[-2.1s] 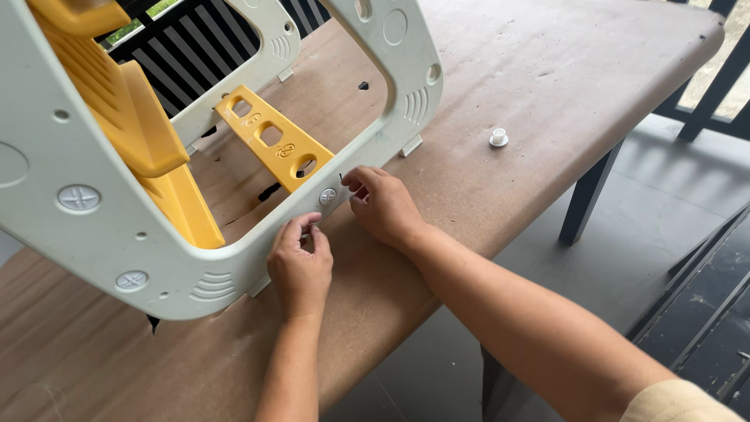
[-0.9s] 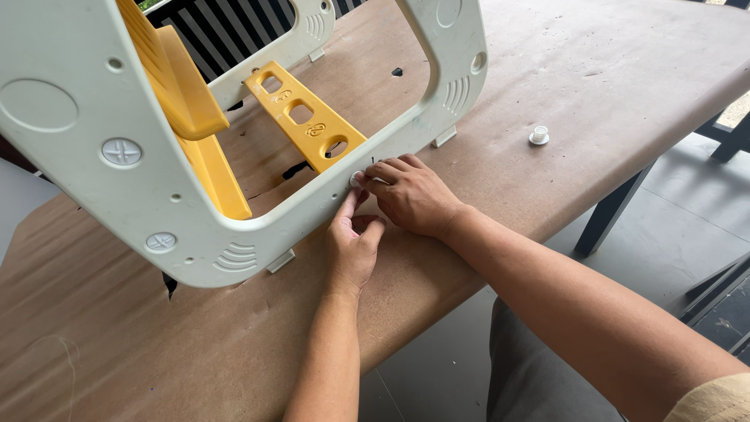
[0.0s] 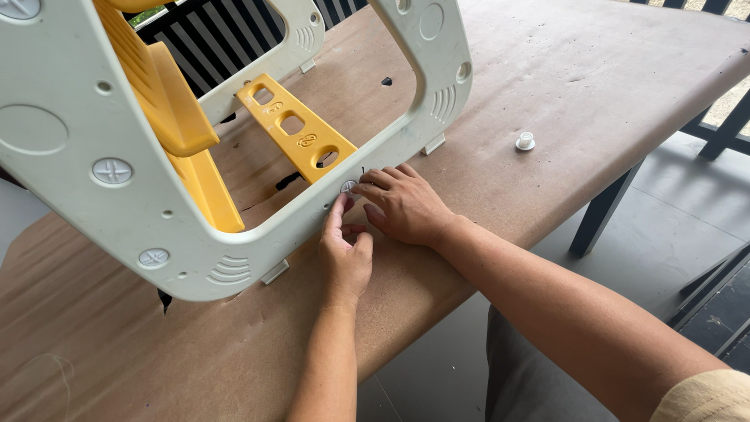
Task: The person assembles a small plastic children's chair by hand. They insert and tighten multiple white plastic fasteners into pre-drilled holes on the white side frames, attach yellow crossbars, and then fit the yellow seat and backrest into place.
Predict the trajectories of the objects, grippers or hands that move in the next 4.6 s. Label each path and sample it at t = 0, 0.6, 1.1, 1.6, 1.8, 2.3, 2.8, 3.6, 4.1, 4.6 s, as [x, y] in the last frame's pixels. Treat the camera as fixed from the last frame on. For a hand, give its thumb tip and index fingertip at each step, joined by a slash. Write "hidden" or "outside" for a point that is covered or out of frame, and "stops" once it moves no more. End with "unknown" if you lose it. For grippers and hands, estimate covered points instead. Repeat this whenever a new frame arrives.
right hand: [366, 211]/[351, 188] [371, 212]/[352, 189] [373, 214]/[352, 193] [374, 213]/[349, 188] [374, 218]/[351, 190] [375, 218]/[355, 196] [369, 226]/[350, 193] [383, 213]/[349, 189] [376, 223]/[346, 191] [379, 218]/[346, 187]

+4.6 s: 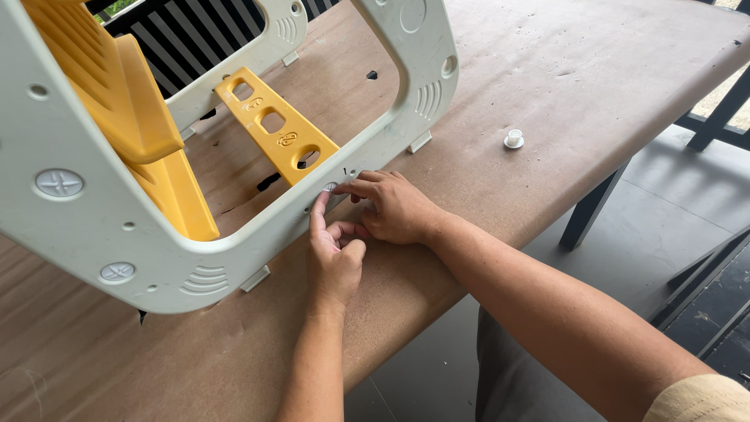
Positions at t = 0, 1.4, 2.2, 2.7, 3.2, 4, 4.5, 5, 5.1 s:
left hand: [356, 245]/[325, 193] [355, 249]/[328, 193] [356, 250]/[329, 195] [356, 251]/[331, 192] [353, 250]/[330, 195] [348, 244]/[330, 195] [345, 253]/[337, 198] [360, 261]/[330, 202] [360, 261]/[329, 202]
right hand: [367, 219]/[332, 188] [377, 221]/[336, 191] [373, 223]/[335, 191] [364, 242]/[337, 221] [376, 218]/[336, 190] [376, 223]/[339, 187] [374, 224]/[337, 191] [371, 224]/[336, 191] [369, 233]/[339, 198]

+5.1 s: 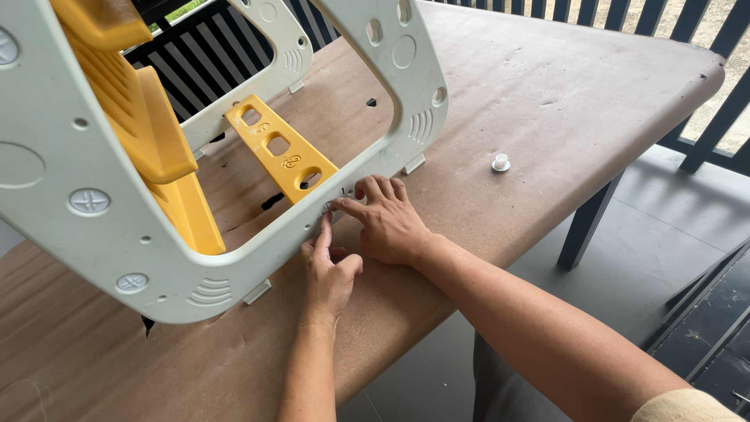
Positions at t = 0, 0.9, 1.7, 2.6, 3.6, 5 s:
white and yellow plastic chair frame: [171, 159] outside outside outside [89, 2] [157, 162]
white plastic screw fastener: [329, 209] [267, 201] hidden hidden hidden hidden
left hand: [356, 263]/[327, 209] [102, 208]/outside [92, 182]/outside outside [15, 281]/outside [99, 316]/[73, 294]
right hand: [365, 238]/[336, 204] outside [163, 7]/outside outside outside [270, 187]/[301, 161]

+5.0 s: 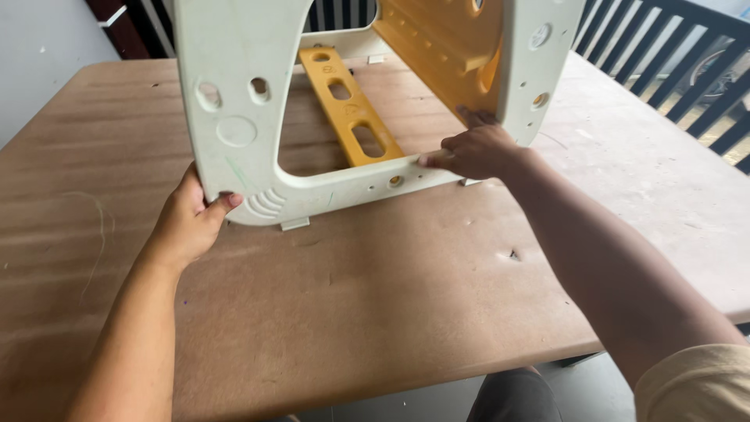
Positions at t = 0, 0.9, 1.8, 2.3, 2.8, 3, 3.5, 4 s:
white and yellow plastic chair frame: [357, 94] [381, 68] stops
left hand: [241, 193]/[229, 161] [406, 215]/[406, 200] [378, 196]/[381, 184] [385, 198]/[388, 187] [404, 196]/[407, 185] [404, 199]/[406, 181] [401, 205]/[390, 176] [402, 210]/[404, 179]
right hand: [423, 164]/[446, 156] [599, 253]/[618, 226] [409, 186]/[408, 175] [412, 179]/[410, 172] [409, 181]/[410, 174] [412, 181]/[413, 176] [408, 183]/[411, 175] [408, 187]/[408, 173]

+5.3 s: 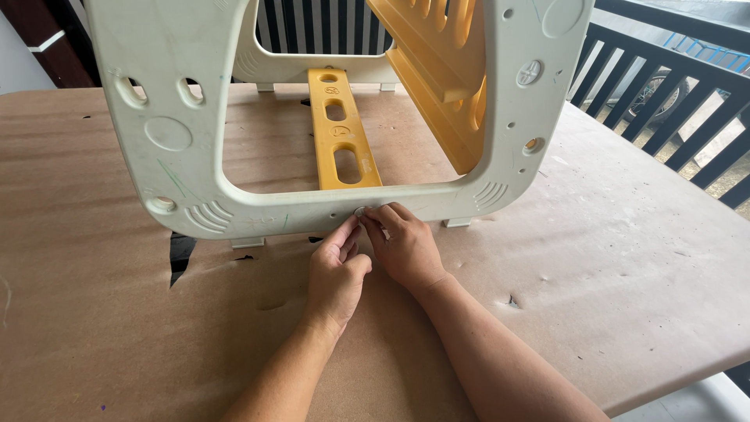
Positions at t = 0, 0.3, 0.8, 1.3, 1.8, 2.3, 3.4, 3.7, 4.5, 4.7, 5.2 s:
left hand: [363, 261]/[355, 216] [364, 266]/[356, 217] [369, 268]/[353, 218] [363, 265]/[354, 213] [366, 264]/[355, 213] [366, 266]/[352, 210] [334, 233]/[345, 190] [341, 239]/[345, 196] [355, 221]/[340, 187] stops
right hand: [366, 223]/[367, 213] [365, 226]/[361, 214] [369, 220]/[369, 213] [366, 227]/[360, 210] [361, 226]/[358, 212] [367, 220]/[366, 211] [355, 223]/[375, 186] [361, 224]/[376, 187] [368, 222]/[360, 213] [371, 225]/[368, 216] [376, 218]/[364, 211]

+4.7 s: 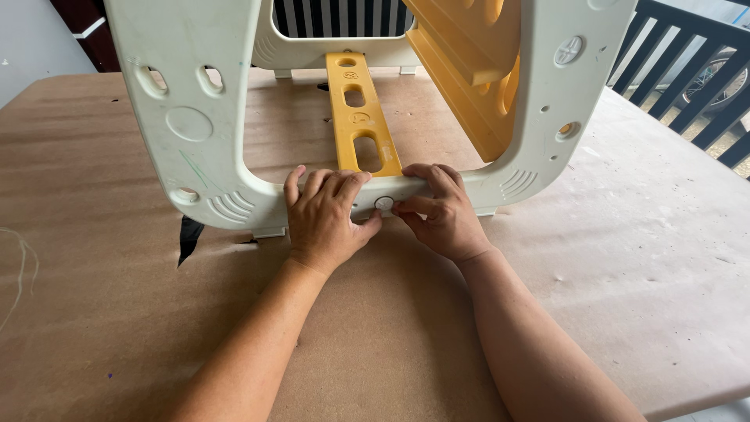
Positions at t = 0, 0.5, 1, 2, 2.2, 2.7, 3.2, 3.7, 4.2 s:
left hand: [376, 206]/[363, 173] [378, 208]/[368, 173] [376, 208]/[370, 172] [372, 207]/[372, 168] [371, 208]/[366, 175] [367, 192]/[369, 170] [374, 200]/[369, 167] [371, 202]/[372, 166] [378, 185]/[374, 167]

